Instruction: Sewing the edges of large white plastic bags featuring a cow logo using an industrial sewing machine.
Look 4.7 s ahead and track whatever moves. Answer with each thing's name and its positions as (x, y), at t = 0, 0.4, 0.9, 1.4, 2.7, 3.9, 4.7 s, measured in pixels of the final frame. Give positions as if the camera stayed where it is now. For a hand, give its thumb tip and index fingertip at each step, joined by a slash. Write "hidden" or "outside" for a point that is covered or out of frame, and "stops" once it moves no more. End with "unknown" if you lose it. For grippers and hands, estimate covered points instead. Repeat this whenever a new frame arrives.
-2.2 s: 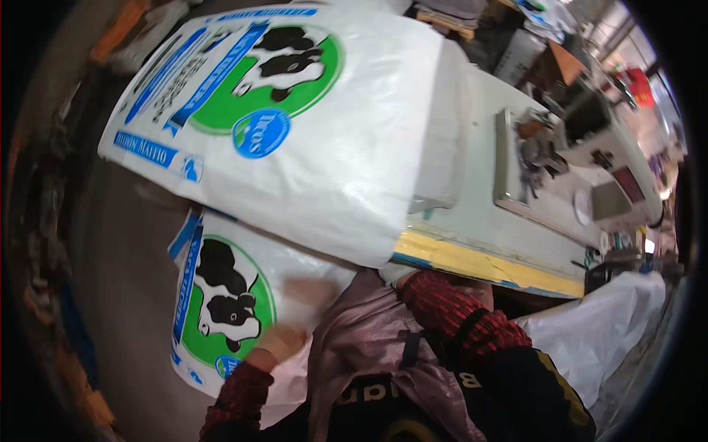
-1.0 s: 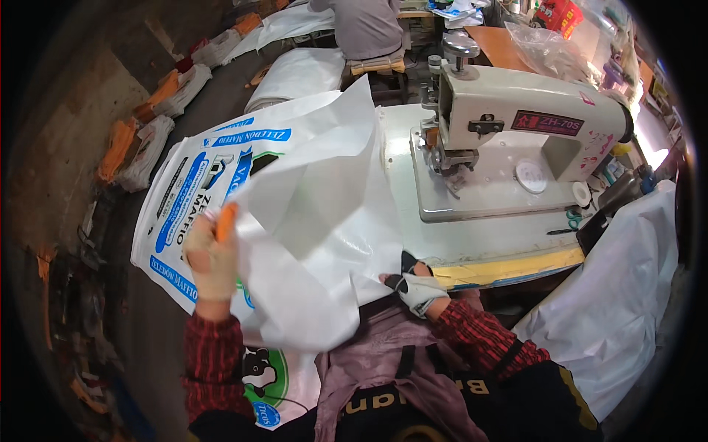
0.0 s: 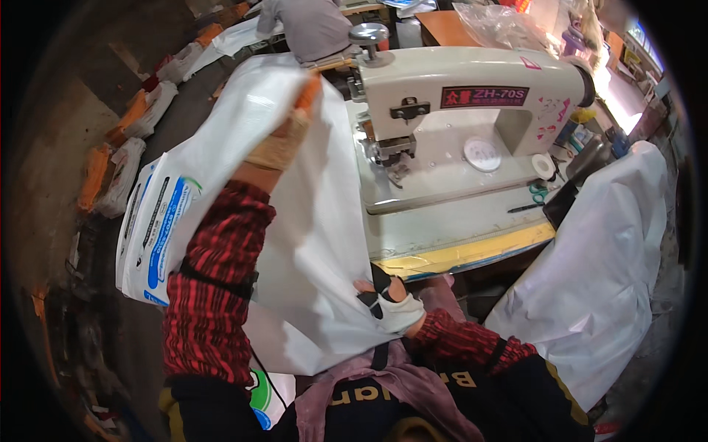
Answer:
white plastic bag with cow logo: (282, 221) (267, 247) (269, 203) (283, 206) (280, 229) (266, 216) (236, 166)
left hand: (296, 94)/(289, 81) (361, 173)/(355, 166) (318, 286)/(328, 286) (284, 283)/(270, 276) (392, 366)/(388, 362) (397, 355)/(395, 350) (339, 169)/(335, 169)
right hand: (363, 293)/(361, 280) (421, 302)/(427, 291) (378, 223)/(379, 205) (390, 285)/(387, 264) (378, 277)/(376, 246) (369, 242)/(370, 223) (403, 232)/(398, 209)

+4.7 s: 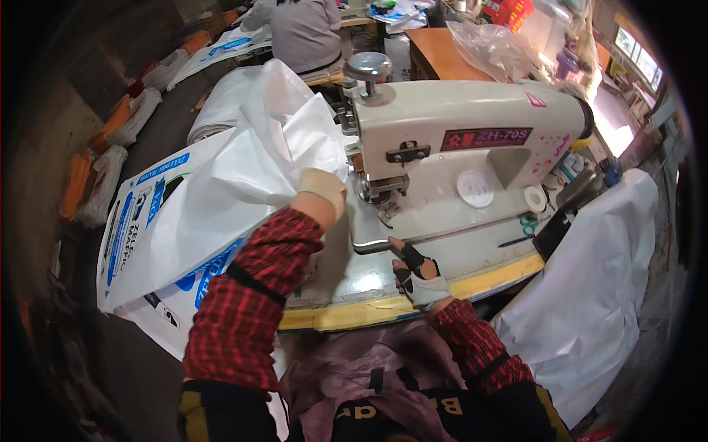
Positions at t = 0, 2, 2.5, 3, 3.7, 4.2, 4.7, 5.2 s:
white plastic bag with cow logo: (227, 193) (201, 395) (234, 386) (240, 387) (234, 389) stops
left hand: (334, 202)/(330, 201) outside outside outside outside (290, 420)/(288, 407) (314, 425)/(313, 415) (311, 432)/(310, 421)
right hand: (397, 268)/(393, 245) (245, 258)/(240, 248) (328, 311)/(328, 303) (302, 312)/(305, 304) (407, 345)/(402, 340) (391, 346)/(386, 339) (384, 335)/(378, 328) (353, 352)/(352, 347)

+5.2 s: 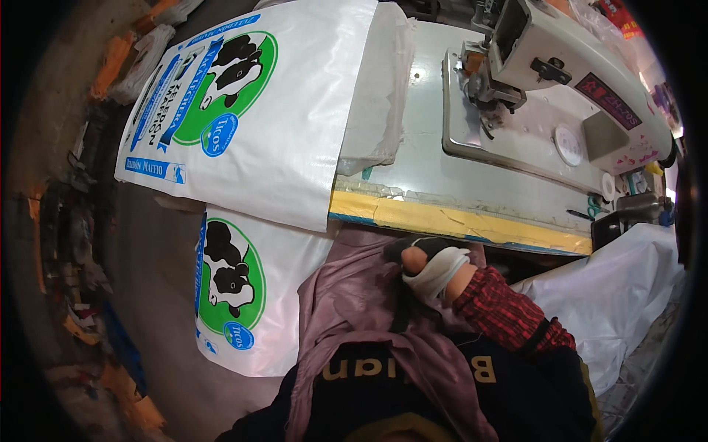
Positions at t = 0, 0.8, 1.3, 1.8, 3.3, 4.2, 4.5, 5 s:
white plastic bag with cow logo: (254, 110) (254, 110) (254, 110) (254, 110) (246, 118) (235, 122) (295, 137) (320, 162)
left hand: (320, 348)/(320, 335) (350, 328)/(361, 323) (327, 336)/(338, 332) (338, 336)/(349, 333) (334, 136)/(331, 141) (316, 160)/(304, 146) outside (427, 94)/(426, 86)
right hand: (401, 267)/(399, 260) (494, 358)/(484, 357) (476, 343)/(470, 343) (466, 275)/(460, 267) (368, 142)/(369, 141) (424, 143)/(422, 125) (465, 201)/(463, 188) (459, 270)/(459, 250)

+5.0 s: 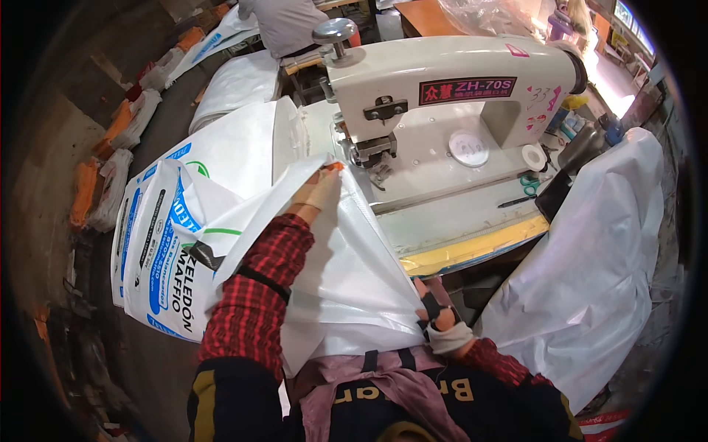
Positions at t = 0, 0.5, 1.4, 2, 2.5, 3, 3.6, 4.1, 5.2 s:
white plastic bag with cow logo: (271, 260) (279, 223) (267, 212) (279, 235) (280, 229) (280, 222) (286, 182) (265, 203) (274, 225)
left hand: (333, 175)/(333, 167) (321, 197)/(304, 199) (324, 351)/(319, 345) (377, 368)/(378, 358) (380, 367)/(383, 362) (380, 366)/(376, 359) (313, 242)/(313, 235) (257, 203)/(251, 202) (367, 369)/(364, 359)
right hand: (409, 310)/(407, 293) (380, 268)/(372, 246) (363, 220)/(367, 197) (375, 286)/(372, 280) (380, 270)/(381, 242) (364, 255)/(361, 247) (371, 229)/(373, 207) (375, 214)/(374, 191) (375, 223)/(365, 227)

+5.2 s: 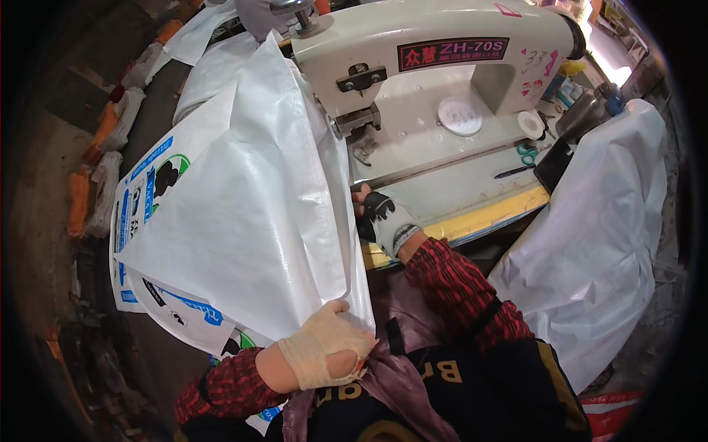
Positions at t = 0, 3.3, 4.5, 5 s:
white plastic bag with cow logo: (249, 215) (182, 365) (265, 362) (271, 363)
left hand: (361, 360)/(357, 350) outside (315, 436)/(302, 437) outside/(324, 439)
right hand: (361, 199)/(350, 204) (242, 67)/(239, 62) (334, 259)/(327, 246) (322, 262)/(320, 254)

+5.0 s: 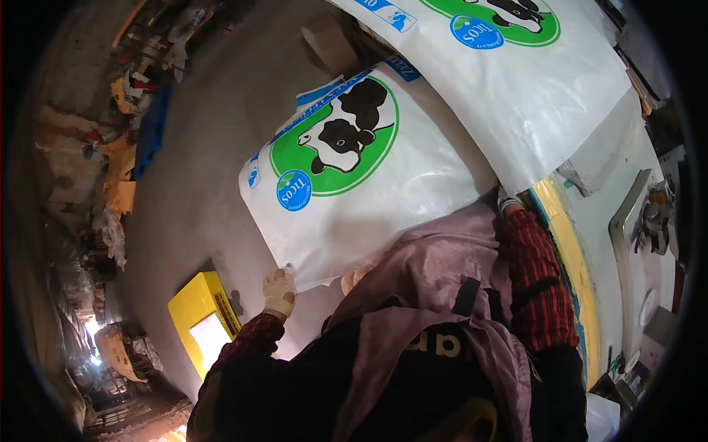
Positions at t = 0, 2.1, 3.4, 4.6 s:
white plastic bag with cow logo: (360, 171) (409, 147) stops
white plastic bag with cow logo: (509, 61) (509, 61) (527, 62) (583, 106)
right hand: (496, 188)/(500, 181) (505, 223)/(504, 222) (577, 238)/(572, 239) (565, 281)/(577, 262)

